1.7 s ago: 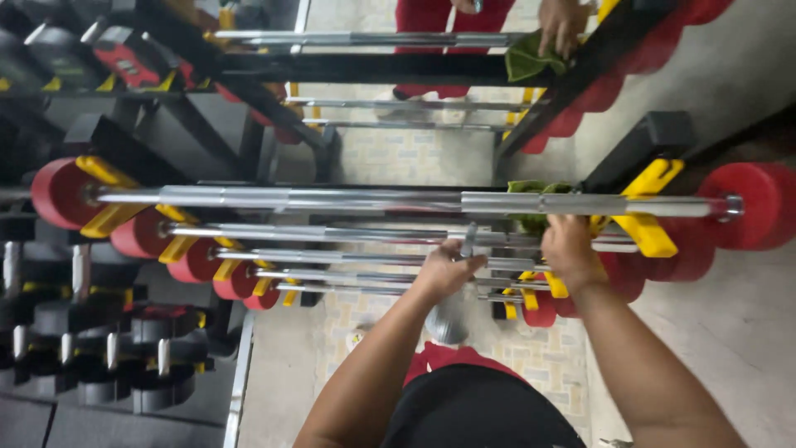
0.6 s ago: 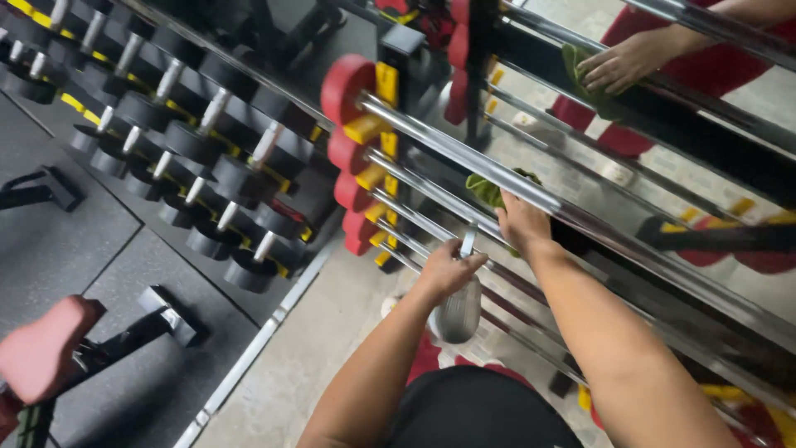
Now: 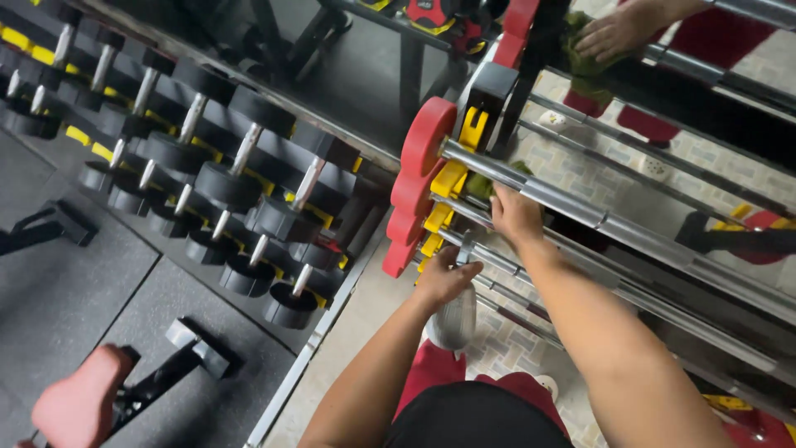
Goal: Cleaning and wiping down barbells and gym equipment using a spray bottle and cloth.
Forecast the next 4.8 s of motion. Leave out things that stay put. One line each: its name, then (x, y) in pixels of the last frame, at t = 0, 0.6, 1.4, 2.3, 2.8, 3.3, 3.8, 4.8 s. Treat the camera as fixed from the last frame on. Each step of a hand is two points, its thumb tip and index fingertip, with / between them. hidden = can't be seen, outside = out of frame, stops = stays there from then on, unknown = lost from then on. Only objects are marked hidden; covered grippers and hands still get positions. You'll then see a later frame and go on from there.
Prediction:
grey spray bottle: (453, 309) (440, 298) (292, 235) (252, 147) (260, 151) (269, 153) stops
green cloth: (495, 182) (503, 233) (339, 190) (291, 152) stops
barbell with red star-shield ends: (609, 225) (609, 225) (609, 225) (609, 225) (609, 225) (609, 225) (609, 225) (664, 288)
left hand: (479, 265)/(466, 254) (460, 260)/(451, 251) (284, 204)/(267, 198) (271, 143)/(250, 125) (284, 172)/(249, 138) (287, 139)/(270, 108) (576, 255)/(586, 257) (681, 227)/(674, 236)
right hand: (492, 200)/(494, 184) (518, 264)/(505, 252) (333, 184)/(328, 171) (291, 161)/(295, 145) (295, 182)/(297, 173) (345, 155)/(342, 143) (722, 301)/(716, 293) outside

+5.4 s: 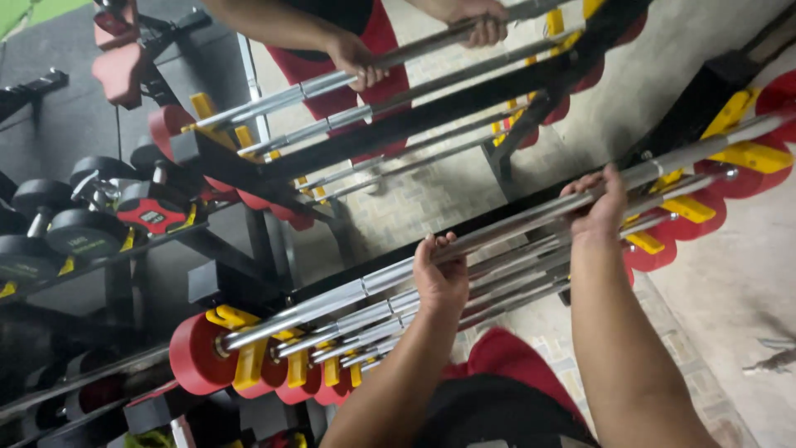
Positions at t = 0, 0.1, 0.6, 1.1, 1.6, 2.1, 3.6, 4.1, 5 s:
barbell with red star-shield ends: (504, 228) (501, 234) (506, 244) (525, 263) (504, 311) (640, 275) outside outside outside
left hand: (428, 237)/(432, 243) (425, 240)/(430, 244) (428, 248)/(432, 257) (438, 335)/(433, 346) outside outside outside outside outside
right hand: (613, 166)/(602, 181) (644, 159)/(625, 173) (661, 157)/(651, 179) (795, 213)/(769, 241) (767, 386)/(730, 397) outside outside outside outside

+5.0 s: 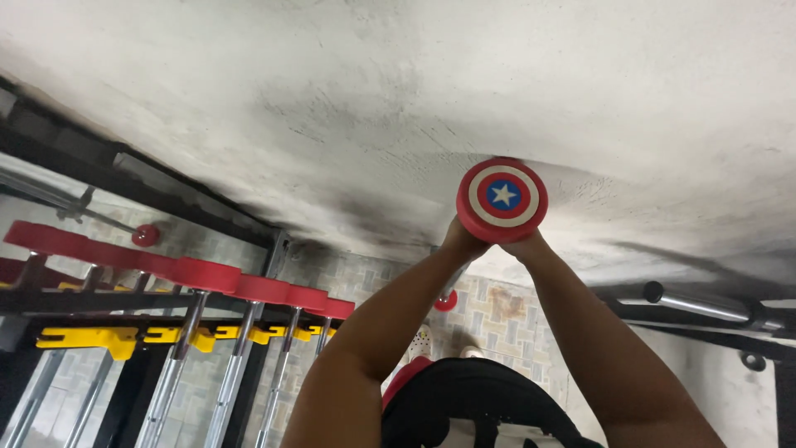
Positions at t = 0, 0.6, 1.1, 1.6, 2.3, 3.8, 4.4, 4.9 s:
barbell with red star-shield ends: (485, 230) (496, 243) (478, 276) (490, 311) (481, 299) hidden hidden hidden
left hand: (498, 228)/(500, 207) (502, 252)/(491, 235) (489, 274)/(488, 257) (495, 310)/(493, 295) (482, 327)/(460, 299) outside outside outside
right hand: (569, 307)/(571, 298) (555, 298)/(555, 286) (552, 303)/(552, 288) (472, 313)/(471, 295) (506, 312)/(502, 293) outside outside outside

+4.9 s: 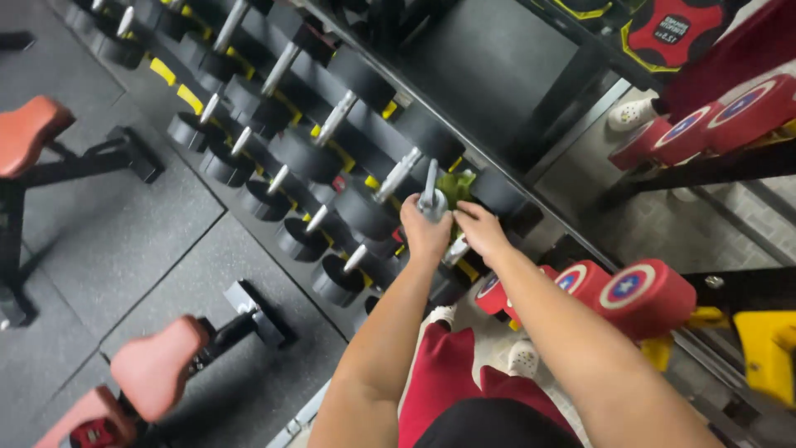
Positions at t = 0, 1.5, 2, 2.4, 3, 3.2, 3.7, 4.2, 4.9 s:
grey spray bottle: (432, 203) outside outside outside (701, 429) (704, 436) (727, 446) outside outside
green cloth: (456, 189) outside outside (752, 324) outside outside outside (782, 344) (750, 337)
left hand: (448, 214)/(416, 196) outside/(728, 414) outside (770, 442)/(744, 402) outside/(757, 386) outside/(758, 392) outside/(783, 396) outside/(776, 404) outside/(738, 390)
right hand: (455, 217)/(456, 207) outside outside (741, 355)/(756, 325) outside (790, 391)/outside outside (773, 383)/(784, 342) (755, 368)/(749, 354)

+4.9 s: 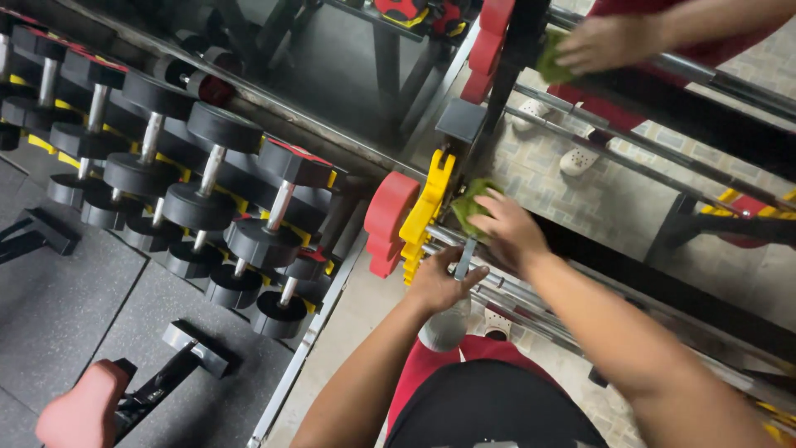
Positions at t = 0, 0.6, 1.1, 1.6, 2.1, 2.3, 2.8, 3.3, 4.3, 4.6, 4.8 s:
grey spray bottle: (448, 314) (448, 314) (450, 307) (496, 318) (567, 345) (614, 371) (701, 410) (719, 421) (489, 352) (436, 330) (426, 319)
green cloth: (474, 207) (571, 244) (482, 189) (706, 296) (677, 288) outside (784, 331) outside (554, 224) (488, 195) (484, 191)
left hand: (486, 271)/(464, 250) (489, 272)/(469, 251) (497, 269)/(481, 248) (565, 309)/(553, 294) (643, 336)/(618, 317) (701, 365)/(676, 347) (794, 412)/(759, 387) outside/(778, 398) (541, 311)/(518, 294) (477, 285)/(456, 265) (468, 279)/(450, 258)
right hand: (488, 232)/(475, 221) (575, 259)/(577, 230) (485, 223)/(486, 187) (673, 311)/(688, 283) (669, 319)/(679, 282) (787, 367)/outside (766, 358)/(788, 329) (772, 348)/(792, 323) (538, 248)/(547, 214) (466, 212)/(475, 175) (477, 219)/(478, 183)

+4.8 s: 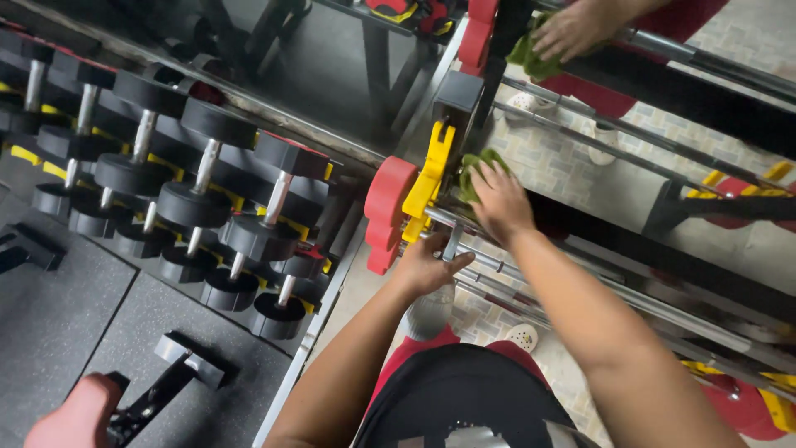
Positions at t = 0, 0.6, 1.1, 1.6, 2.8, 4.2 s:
grey spray bottle: (430, 302) (387, 314) (382, 306) (420, 318) (503, 266) (386, 318)
green cloth: (480, 175) (458, 185) (432, 241) (446, 130) (461, 158) (484, 211)
left hand: (471, 259)/(451, 242) (429, 267)/(421, 248) (417, 254)/(411, 235) (456, 260)/(439, 239) (522, 201)/(497, 204) (425, 274)/(415, 264)
right hand: (475, 203)/(475, 167) (484, 215)/(460, 182) (461, 244)/(424, 215) (447, 114)/(429, 83) (464, 120)/(446, 126) (479, 246)/(473, 225)

